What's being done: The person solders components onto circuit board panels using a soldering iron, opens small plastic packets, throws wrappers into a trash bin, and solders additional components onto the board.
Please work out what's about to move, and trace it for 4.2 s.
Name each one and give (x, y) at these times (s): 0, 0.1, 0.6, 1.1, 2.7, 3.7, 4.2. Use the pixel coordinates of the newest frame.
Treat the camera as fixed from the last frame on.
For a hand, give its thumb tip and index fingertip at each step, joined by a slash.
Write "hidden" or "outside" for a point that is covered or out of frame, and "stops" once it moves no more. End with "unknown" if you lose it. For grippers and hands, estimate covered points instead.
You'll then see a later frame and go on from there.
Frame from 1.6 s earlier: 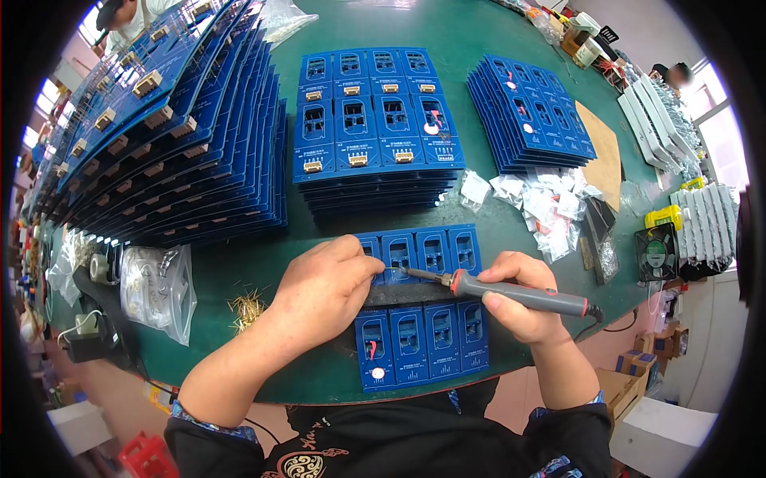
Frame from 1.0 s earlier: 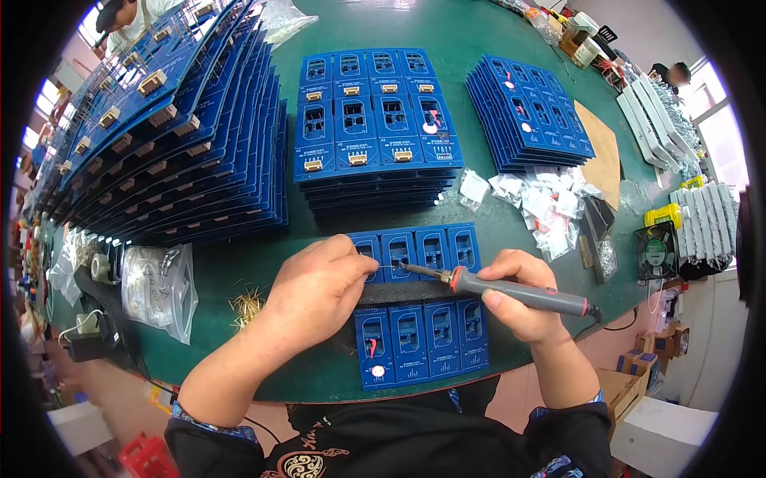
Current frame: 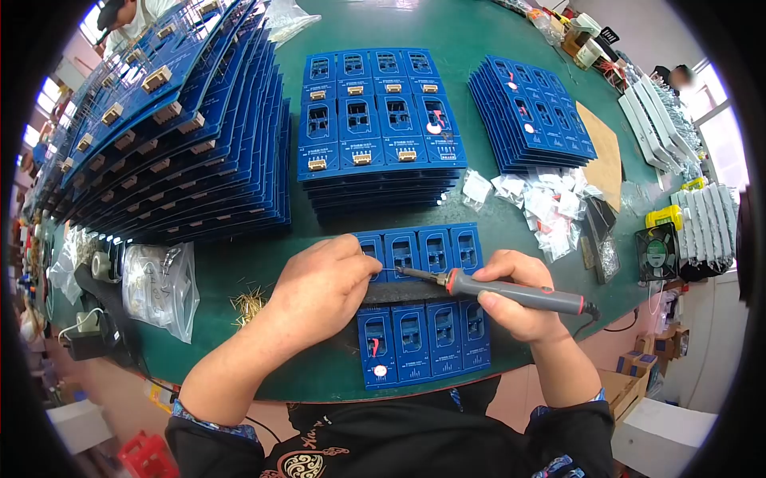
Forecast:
grey and red soldering iron: (498, 292) (498, 291) (497, 291) (512, 280) (473, 289) (467, 290) (465, 290)
thin solder wire: (389, 269) (389, 268) (389, 268) (388, 269) (355, 263) stops
left hand: (364, 274)/(373, 266) (364, 276)/(372, 268) (365, 277)/(372, 268) (363, 280)/(371, 271) (331, 277)/(340, 268) unknown
right hand: (483, 299)/(480, 280) (483, 299)/(480, 280) (482, 299)/(479, 281) (504, 288)/(499, 270) (455, 297)/(455, 279) stops

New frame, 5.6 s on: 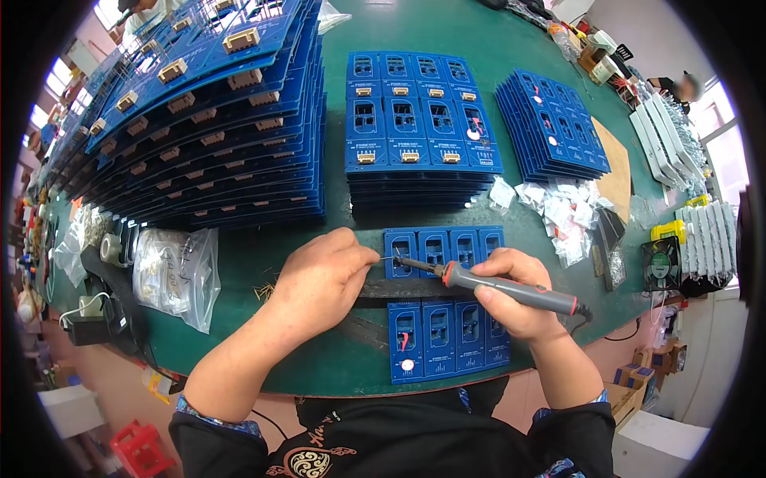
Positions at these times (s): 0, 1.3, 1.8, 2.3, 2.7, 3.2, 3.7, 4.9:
grey and red soldering iron: (492, 286) (501, 285) (494, 285) (493, 285) (494, 285) (535, 286) (516, 365) (619, 464)
thin solder wire: hidden (395, 265) (387, 267) (388, 267) (386, 268) (382, 270) (488, 386) (428, 426)
right hand: (481, 293)/(479, 274) (492, 290)/(488, 275) (483, 293)/(482, 276) (483, 295)/(480, 277) (483, 295)/(480, 277) (538, 294)/(531, 272) (481, 403)/(516, 362) (626, 454)/(634, 445)

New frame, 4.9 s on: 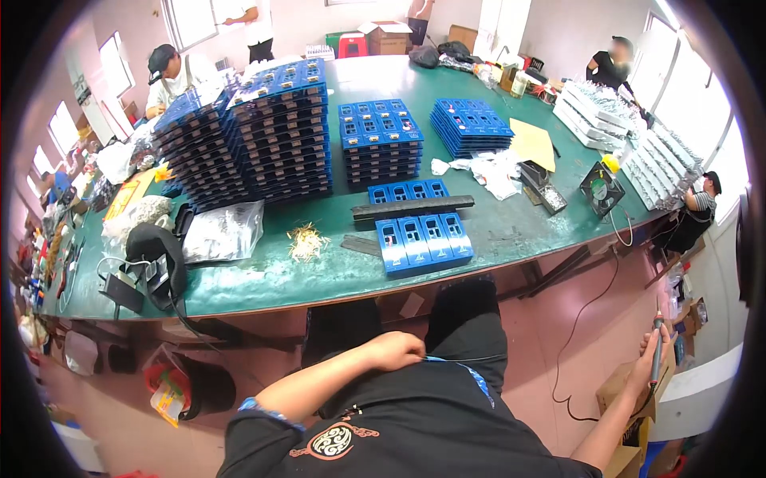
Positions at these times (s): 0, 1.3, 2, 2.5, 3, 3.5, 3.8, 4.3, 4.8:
grey and red soldering iron: (657, 349) (575, 242) (543, 212) (544, 213) (541, 211) (542, 212) (567, 203) (557, 190) (559, 198)
left hand: (418, 361)/(419, 358) (381, 293)/(384, 290) (384, 267)/(384, 264) (383, 272)/(383, 268) (382, 271)/(381, 266) (383, 305)/(384, 292) (364, 338)/(365, 330) (411, 214)/(412, 192) (414, 211)/(413, 196)
right hand: (656, 333)/(660, 325) (586, 233)/(577, 230) (553, 201)/(544, 198) (552, 204)/(542, 201) (551, 203)/(539, 198) (549, 202)/(543, 198) (575, 194)/(572, 197) (567, 181)/(557, 183) (560, 186)/(558, 192)

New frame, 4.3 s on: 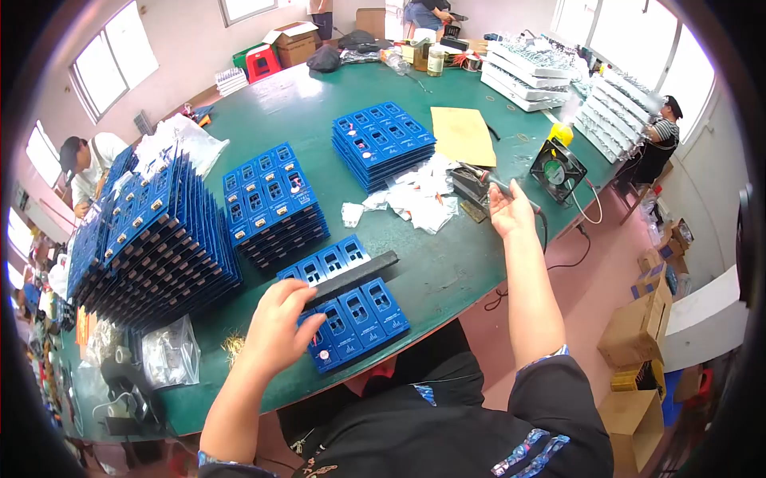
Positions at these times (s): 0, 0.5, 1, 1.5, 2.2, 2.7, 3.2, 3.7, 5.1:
grey and red soldering iron: (503, 189) (506, 205) (516, 205) (519, 206) (500, 201) (503, 199) (508, 203) stops
large bunch of small plastic packets: (419, 194) (419, 194) (419, 194) (419, 194) (419, 194) (419, 194) (419, 194) (407, 200) (411, 208)
left hand: (318, 321)/(311, 296) (328, 299)/(322, 282) (328, 299)/(323, 283) (478, 189)/(469, 168) (406, 236)/(400, 182) (383, 236)/(377, 196) (393, 230)/(377, 190) (398, 230)/(373, 197) (413, 239)/(392, 194)
right hand: (513, 179)/(501, 184) (505, 198)/(503, 204) (525, 218)/(533, 208) (529, 222)/(533, 213) (512, 214)/(520, 199) (511, 215)/(521, 196) (496, 207)/(511, 186) (422, 190)/(428, 171) (464, 173)/(467, 168)

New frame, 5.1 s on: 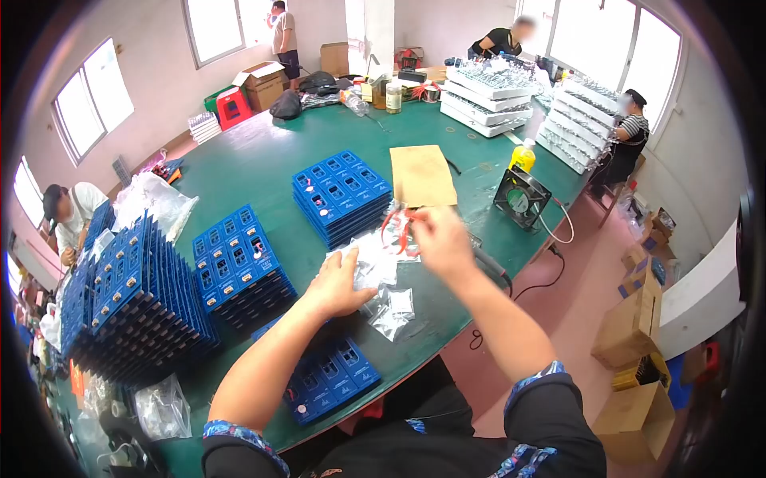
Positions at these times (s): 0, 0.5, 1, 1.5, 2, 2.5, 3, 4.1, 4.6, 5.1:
orange-handled scissors: (401, 227) (474, 213) stops
large bunch of small plastic packets: (372, 261) (368, 257) (359, 264) (362, 272) (366, 275) (354, 243) (339, 238) (303, 288) (296, 294) (313, 320)
small bunch of small plastic packets: hidden hidden hidden hidden hidden (374, 277) (374, 277) (371, 282) (389, 248) (411, 291)
left hand: (374, 293)/(351, 249) (391, 319)/(370, 261) (367, 304)/(347, 248) (357, 305)/(367, 256) (357, 298)/(366, 264) (356, 250)/(355, 234) (354, 246)/(348, 231) (315, 283)/(308, 279) (309, 291)/(301, 284) (324, 312)/(315, 305)
right hand: (417, 224)/(420, 217) (475, 201)/(484, 200) (384, 258)/(381, 248) (405, 302)/(380, 249) (386, 293)/(370, 258) (357, 243)/(356, 238) (348, 208)/(330, 224) (389, 294)/(367, 287) (390, 252)/(381, 246) (429, 294)/(414, 281)

